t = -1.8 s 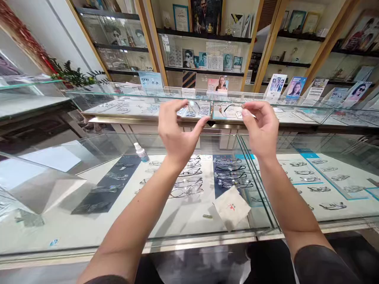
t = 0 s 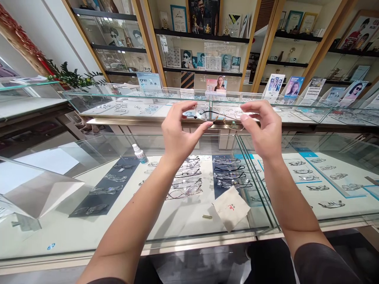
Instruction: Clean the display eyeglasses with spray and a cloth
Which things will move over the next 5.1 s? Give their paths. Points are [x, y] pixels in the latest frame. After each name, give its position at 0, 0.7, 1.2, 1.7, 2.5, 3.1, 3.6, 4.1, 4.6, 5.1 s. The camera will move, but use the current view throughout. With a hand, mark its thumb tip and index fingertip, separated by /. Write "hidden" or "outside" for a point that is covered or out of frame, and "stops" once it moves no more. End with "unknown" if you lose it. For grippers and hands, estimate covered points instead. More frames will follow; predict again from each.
thin metal-framed eyeglasses: [217, 114] [216, 124] [223, 124] [234, 135] [231, 144] [245, 154] [239, 173] [232, 197] [221, 231] hidden
left hand: [213, 123]/[198, 105] [223, 134]/[213, 108] [213, 121]/[205, 114] [241, 146]/[235, 147] [227, 149]/[225, 150] [235, 158]/[234, 158] unknown
right hand: [242, 116]/[240, 112] [226, 131]/[227, 135] [229, 130]/[231, 132] [236, 144]/[233, 144] [251, 142]/[253, 137] [253, 143]/[256, 140] [239, 171]/[240, 169] [241, 183]/[239, 183] [236, 172]/[236, 173] [246, 155]/[247, 152]

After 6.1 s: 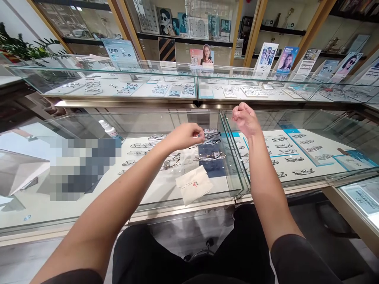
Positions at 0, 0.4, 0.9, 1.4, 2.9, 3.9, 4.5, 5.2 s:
black-framed eyeglasses: [208, 136] [176, 131] [179, 134] [183, 138] [184, 132] [182, 134] [180, 131] [192, 122]
left hand: [204, 140]/[201, 142] [176, 132]/[175, 136] [180, 137]/[178, 140] [185, 143]/[181, 142] [178, 134]/[177, 136] [181, 137]/[180, 139] [178, 135]/[176, 137] [178, 134]/[176, 137]
right hand: [231, 112]/[242, 113] [202, 129]/[214, 127] [186, 141]/[201, 137] [185, 142]/[200, 139] [188, 138]/[203, 136] [187, 138]/[197, 140] [177, 145]/[186, 145] [206, 123]/[208, 120]

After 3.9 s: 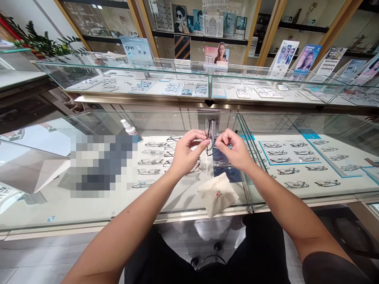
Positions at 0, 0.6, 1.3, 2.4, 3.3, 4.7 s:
black-framed eyeglasses: [211, 138] [208, 134] [221, 125] [237, 136] [224, 139] [219, 129]
small white spray bottle: [130, 130] [130, 130] [130, 130] [126, 130] [174, 133] [204, 150]
left hand: [212, 142]/[208, 143] [208, 139]/[203, 141] [207, 138]/[203, 140] [137, 126]/[109, 118] [153, 111]/[180, 139] [211, 143]/[201, 159]
right hand: [216, 143]/[227, 145] [205, 150]/[211, 149] [236, 127]/[239, 123] [226, 136]/[221, 134] [224, 136]/[218, 139] [221, 135]/[215, 140]

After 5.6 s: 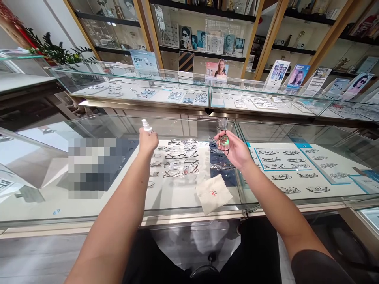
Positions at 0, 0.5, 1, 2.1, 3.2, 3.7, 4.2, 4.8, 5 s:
cream cleaning cloth with red print: [213, 193] [213, 193] [213, 193] [216, 194] [215, 191] [215, 190] [215, 190] [213, 187] [213, 185]

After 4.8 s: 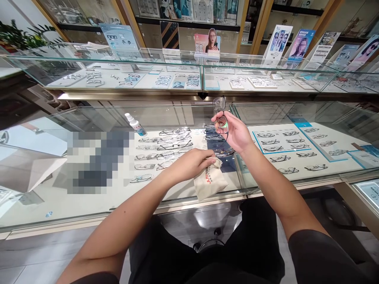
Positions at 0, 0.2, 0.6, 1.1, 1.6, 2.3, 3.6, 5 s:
black-framed eyeglasses: [221, 117] [221, 116] [221, 117] [219, 120] [210, 126] stops
cream cleaning cloth with red print: [210, 177] [209, 175] [206, 175] [187, 136] [198, 143] [200, 142] [200, 152] [199, 147]
left hand: [216, 159]/[211, 166] [215, 155]/[212, 163] [217, 155]/[213, 158] [188, 124]/[178, 118] [199, 133]/[190, 124] [204, 135]/[193, 127] [208, 136]/[208, 138] [204, 134]/[206, 134]
right hand: [223, 111]/[219, 117] [224, 111]/[219, 117] [224, 111]/[219, 116] [222, 113]/[217, 120] [211, 122]/[207, 128] [209, 124]/[204, 128] [208, 128]/[203, 132] [208, 127]/[209, 129]

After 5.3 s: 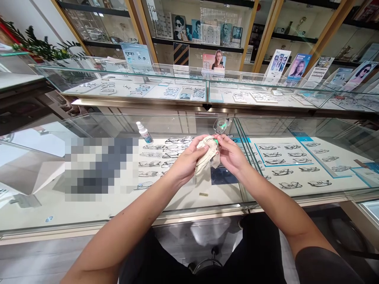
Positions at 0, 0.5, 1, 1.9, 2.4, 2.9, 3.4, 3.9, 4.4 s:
black-framed eyeglasses: [220, 136] [217, 137] [214, 138] [215, 138] [218, 142] [209, 150] [204, 152] [206, 146] [201, 153]
cream cleaning cloth with red print: [207, 155] [207, 158] [209, 164] [203, 158] [202, 146] [202, 144] [202, 142] [203, 139] [203, 148]
left hand: [212, 145]/[210, 138] [216, 148]/[215, 150] [211, 143]/[212, 149] [210, 140]/[209, 146] [198, 134]/[205, 141] [206, 140]/[208, 142] [206, 139]/[204, 140] [205, 140]/[206, 136] [197, 133]/[200, 145]
right hand: [217, 137]/[217, 139] [213, 141]/[214, 143] [212, 141]/[212, 144] [211, 141]/[211, 143] [218, 136]/[216, 137] [209, 145]/[207, 148] [202, 152]/[202, 155] [208, 147]/[207, 152] [199, 157]/[200, 156]

